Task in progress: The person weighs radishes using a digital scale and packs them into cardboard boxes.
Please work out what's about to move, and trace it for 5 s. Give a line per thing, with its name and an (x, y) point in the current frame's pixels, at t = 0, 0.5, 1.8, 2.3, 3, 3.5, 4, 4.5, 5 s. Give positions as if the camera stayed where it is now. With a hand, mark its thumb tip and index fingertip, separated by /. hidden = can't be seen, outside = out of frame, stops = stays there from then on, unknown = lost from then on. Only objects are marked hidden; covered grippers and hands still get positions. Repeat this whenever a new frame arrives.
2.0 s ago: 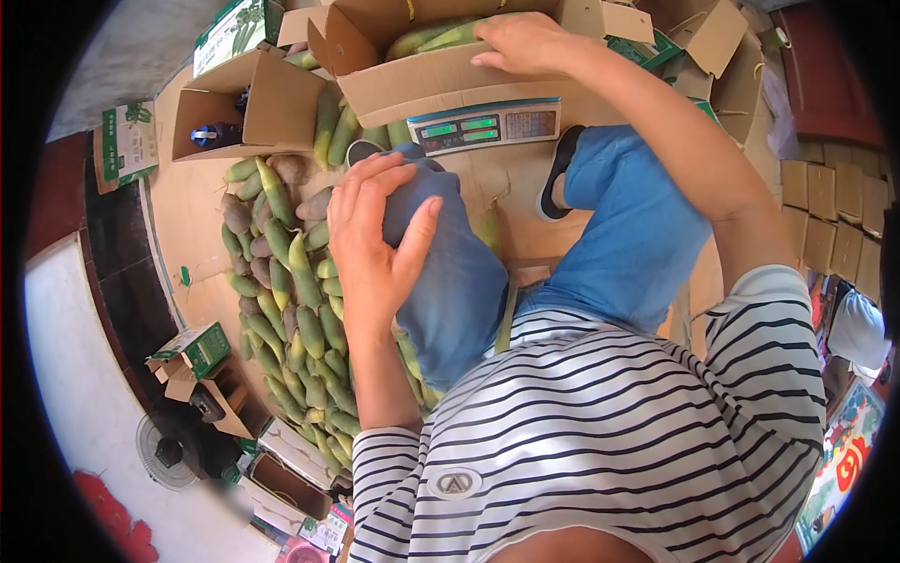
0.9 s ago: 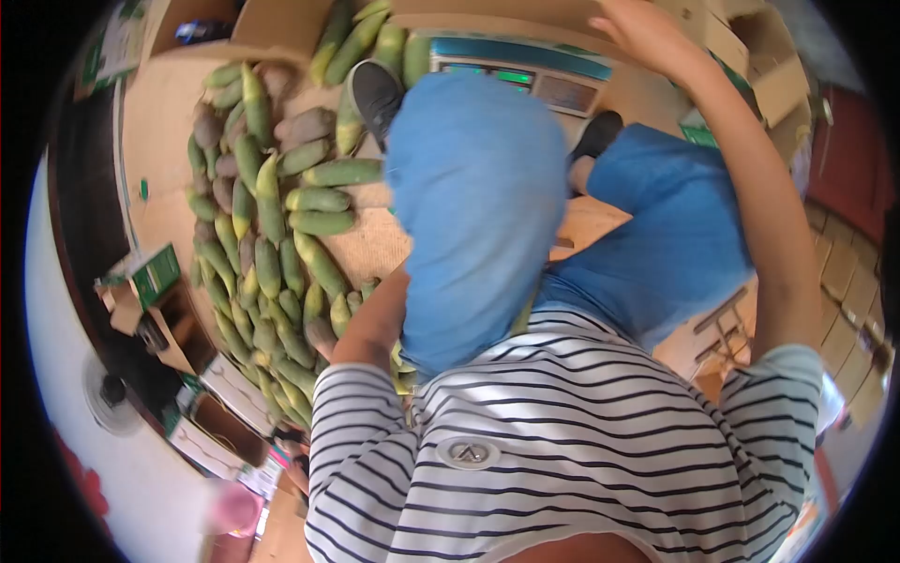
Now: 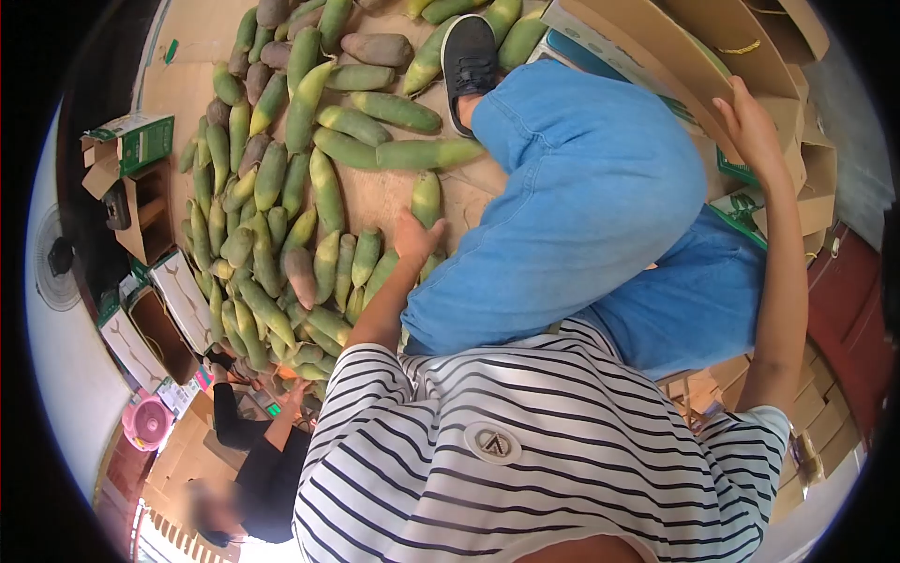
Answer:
cardboard box with yellow handles: (689, 59) (690, 58) (766, 70) (735, 68) (713, 330) (647, 376) (708, 384) stops
cardboard box with yellow handles: (795, 179) (795, 179) (795, 179) (795, 179) (795, 179) (795, 179) (799, 183) (779, 200) (757, 212)
green radish: (425, 200) (385, 185) hidden hidden hidden hidden hidden hidden hidden
left hand: (443, 223)/(411, 212) (382, 184)/(361, 165) (672, 61)/(689, 43) (680, 62)/(684, 55) (689, 326)/(690, 327) (766, 312)/(773, 304) (778, 237)/(792, 230) (776, 233)/(797, 225) (762, 232)/(770, 224)
right hand: (718, 98)/(727, 82) (719, 97)/(728, 79) (797, 74)/(801, 63) (744, 48)/(747, 41) (716, 343)/(721, 340) (654, 409)/(654, 412) (794, 242)/(797, 237) (758, 247)/(756, 239) (734, 201)/(736, 199)

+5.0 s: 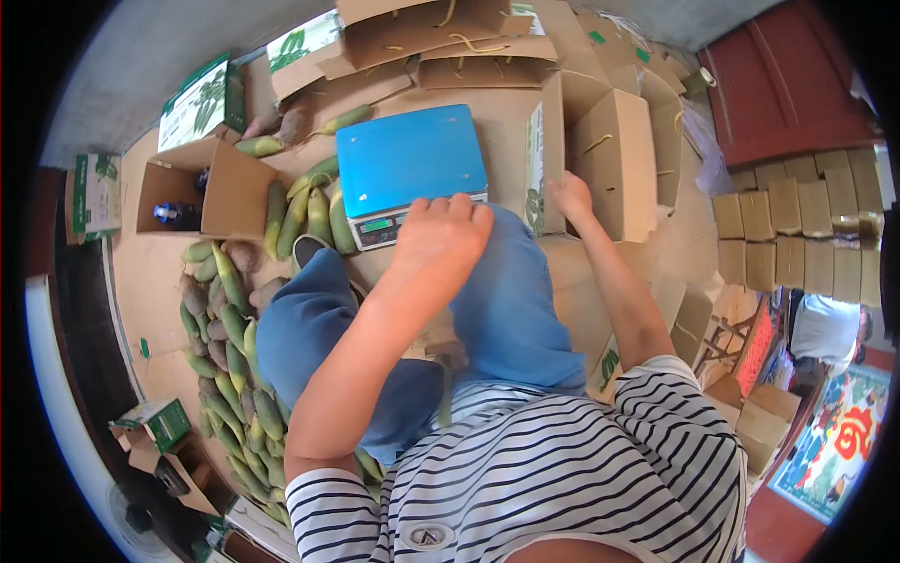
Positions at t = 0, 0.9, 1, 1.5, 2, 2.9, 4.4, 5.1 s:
cardboard box with yellow handles: (591, 158) (404, 126) (404, 126) (404, 126) (404, 126) (404, 126) (379, 120) (384, 129)
cardboard box with yellow handles: (667, 134) (667, 134) (634, 143) (637, 136) (604, 84) (610, 88) hidden (602, 76)
left hand: (474, 234)/(468, 225) (472, 253)/(463, 244) (474, 256)/(465, 244) (486, 247)/(489, 219) (492, 238)/(498, 207) (498, 246)/(504, 214) (296, 298)/(275, 281) (337, 389)/(329, 381)
right hand: (548, 182)/(555, 176) (510, 123)/(509, 108) (600, 102)/(608, 93) (625, 152)/(628, 149) (596, 100)/(603, 88) (612, 123)/(623, 118) (408, 169)/(396, 149) (408, 171)/(413, 156)

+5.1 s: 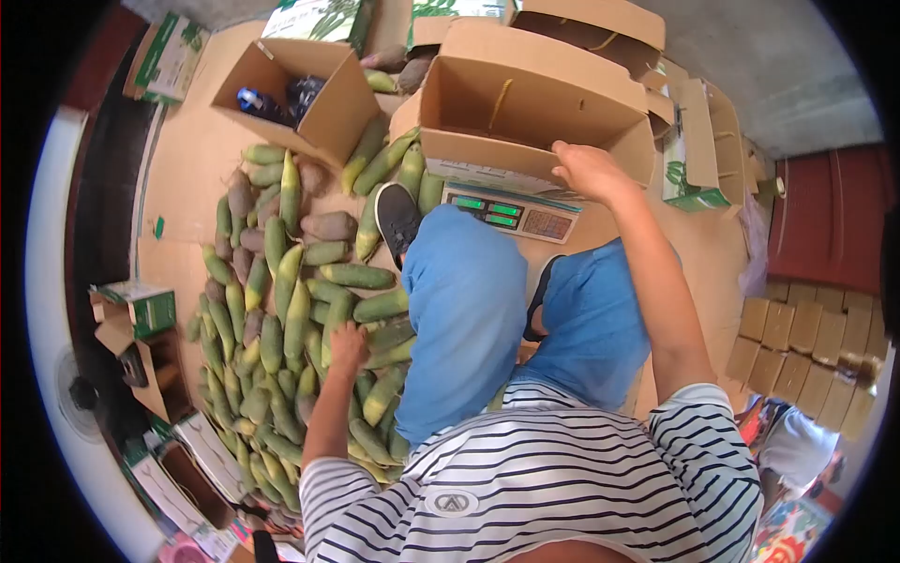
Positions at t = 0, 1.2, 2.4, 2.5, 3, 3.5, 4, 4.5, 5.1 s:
cardboard box with yellow handles: (532, 120) (513, 124) (510, 128) (510, 128) (510, 128) (510, 128) (528, 124) (538, 115) (531, 125)
cardboard box with yellow handles: hidden (706, 325) (712, 240) (705, 212) (694, 162) (695, 171) stops
green radish: hidden hidden hidden hidden (317, 346) (381, 143) (499, 138) stops
left hand: (364, 346)/(359, 335) (364, 252)/(349, 235) (357, 341)/(328, 338) (357, 340)/(327, 336) (363, 350)/(338, 341) (418, 185)/(395, 134) (373, 241)/(358, 224) (366, 396)/(347, 387) (362, 391)/(343, 378)
right hand: (557, 170)/(566, 159) (549, 170)/(545, 165) (696, 289)/(700, 287) (699, 260)/(703, 259) (709, 204)/(710, 204) (722, 164)/(720, 148) (547, 186)/(547, 164) (555, 164)/(550, 141) (562, 180)/(562, 165)

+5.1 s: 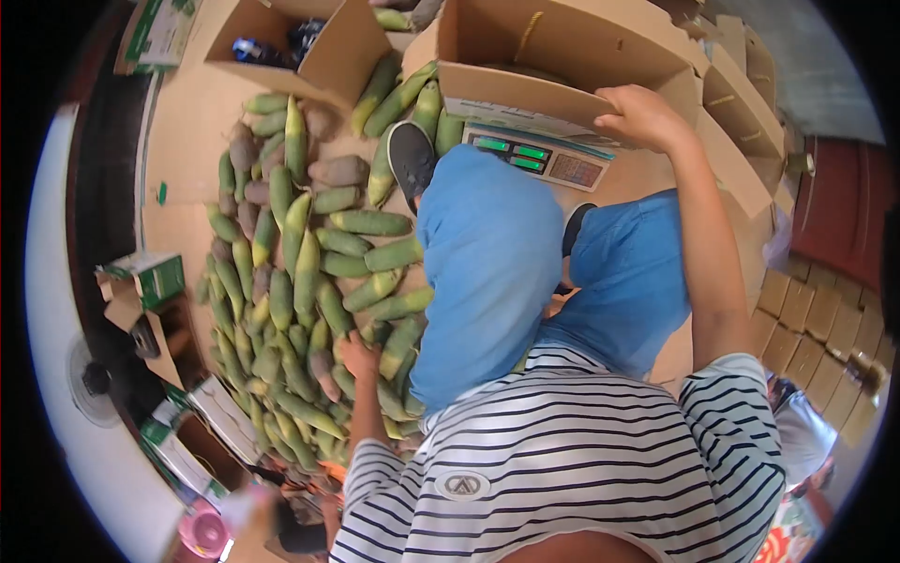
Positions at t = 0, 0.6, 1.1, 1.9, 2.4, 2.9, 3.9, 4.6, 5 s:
cardboard box with yellow handles: (562, 63) (558, 68) (575, 87) (566, 80) (560, 84) (562, 93) (550, 73) (564, 65) (564, 60)
green radish: (361, 338) (400, 66) hidden hidden hidden hidden hidden hidden hidden
green radish: hidden hidden hidden (351, 360) (415, 266) (565, 77) (565, 77) hidden hidden
green radish: hidden hidden hidden hidden hidden (404, 329) (333, 205) (558, 70) hidden
left hand: (376, 346)/(356, 333) (389, 96)/(323, 63) (356, 325)/(332, 317) (381, 343)/(356, 333) (464, 13)/outside (411, 341)/(396, 318) (371, 211)/(335, 195) (386, 188)/(373, 184) (419, 304)/(406, 292)
right hand: (602, 122)/(601, 106) (590, 124)/(595, 107) (585, 124)/(585, 107) (586, 121)/(585, 104) (589, 126)/(588, 108) (586, 128)/(587, 111) (589, 128)/(595, 111) (588, 124)/(590, 108) (583, 125)/(580, 106)

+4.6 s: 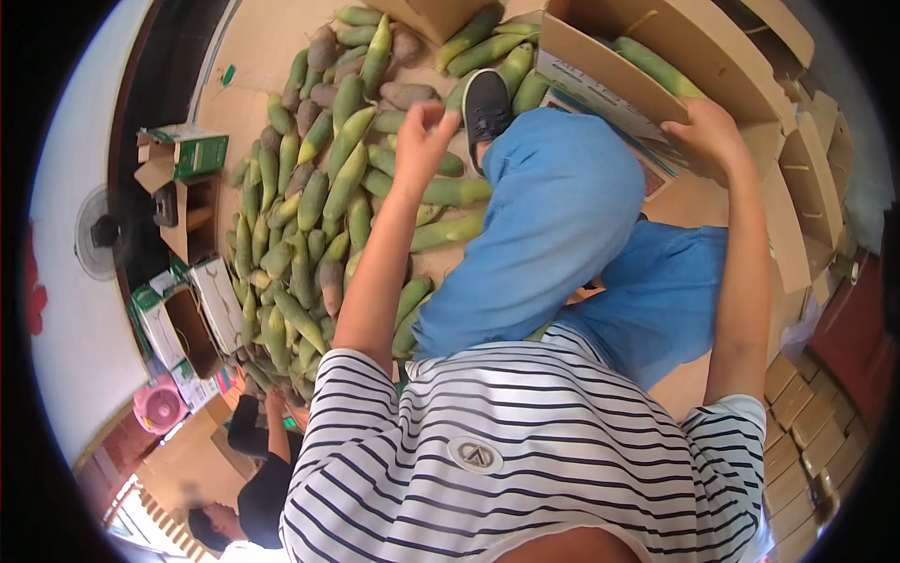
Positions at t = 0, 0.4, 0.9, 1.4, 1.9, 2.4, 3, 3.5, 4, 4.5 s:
cardboard box with yellow handles: (661, 70) (636, 64) (620, 53) (623, 50) (638, 55) (635, 63) (641, 69) (660, 74) (669, 75) (697, 112)
green radish: (453, 190) (453, 190) (453, 190) (458, 214) (475, 64) (650, 67) (650, 67) (650, 67) (650, 67) hidden
green radish: (450, 229) (423, 236) (369, 232) (369, 232) (369, 232) (369, 232) (437, 235) (414, 132) (727, 105) (727, 105)
left hand: (455, 116)/(442, 110) (445, 247)/(437, 231) (429, 197)/(430, 177) (453, 241)/(436, 236) (455, 129)/(413, 94) (474, 133)/(462, 108) (445, 238)/(451, 224) (423, 141)/(388, 119) (657, 34)/outside (769, 103)/(783, 58)

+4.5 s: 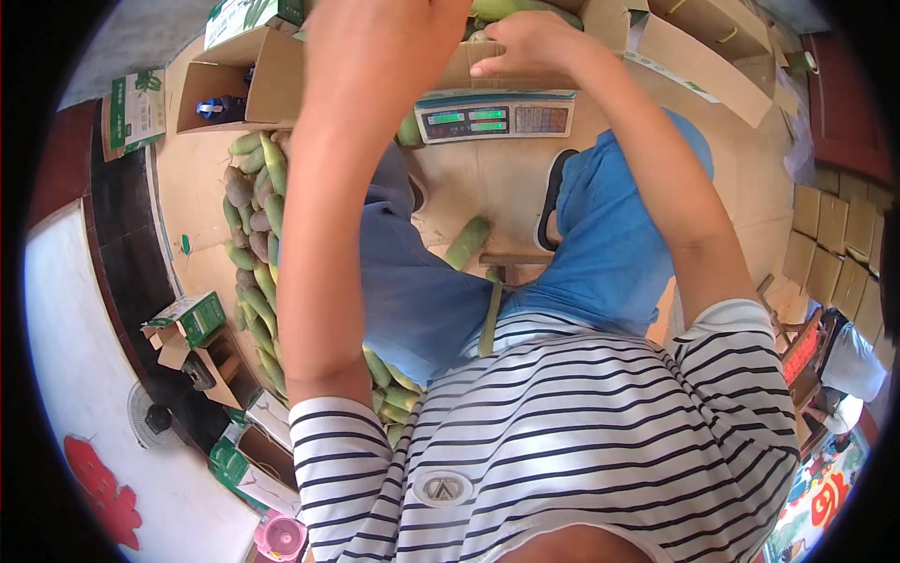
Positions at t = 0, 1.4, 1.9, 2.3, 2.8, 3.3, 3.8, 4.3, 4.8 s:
cardboard box with yellow handles: (513, 35) (470, 27) (679, 136) (727, 272) (718, 288) stops
cardboard box with yellow handles: (703, 45) (703, 45) (703, 45) (703, 45) (703, 45) (705, 35) (685, 100) outside (443, 19)
left hand: outside (440, 66)/(432, 57) (649, 156)/(650, 154) (683, 127)/(682, 108) (533, 96)/(523, 73) (521, 112)/(507, 88) (533, 124)/(516, 102) (552, 134)/(549, 118) (523, 129)/(522, 121)
right hand: (487, 73)/(506, 53) outside (730, 157)/(734, 145) (728, 316)/(731, 318) (782, 217)/(788, 204) (712, 75)/(715, 64) (685, 159)/(691, 148) (657, 74)/(661, 56) (499, 30)/outside

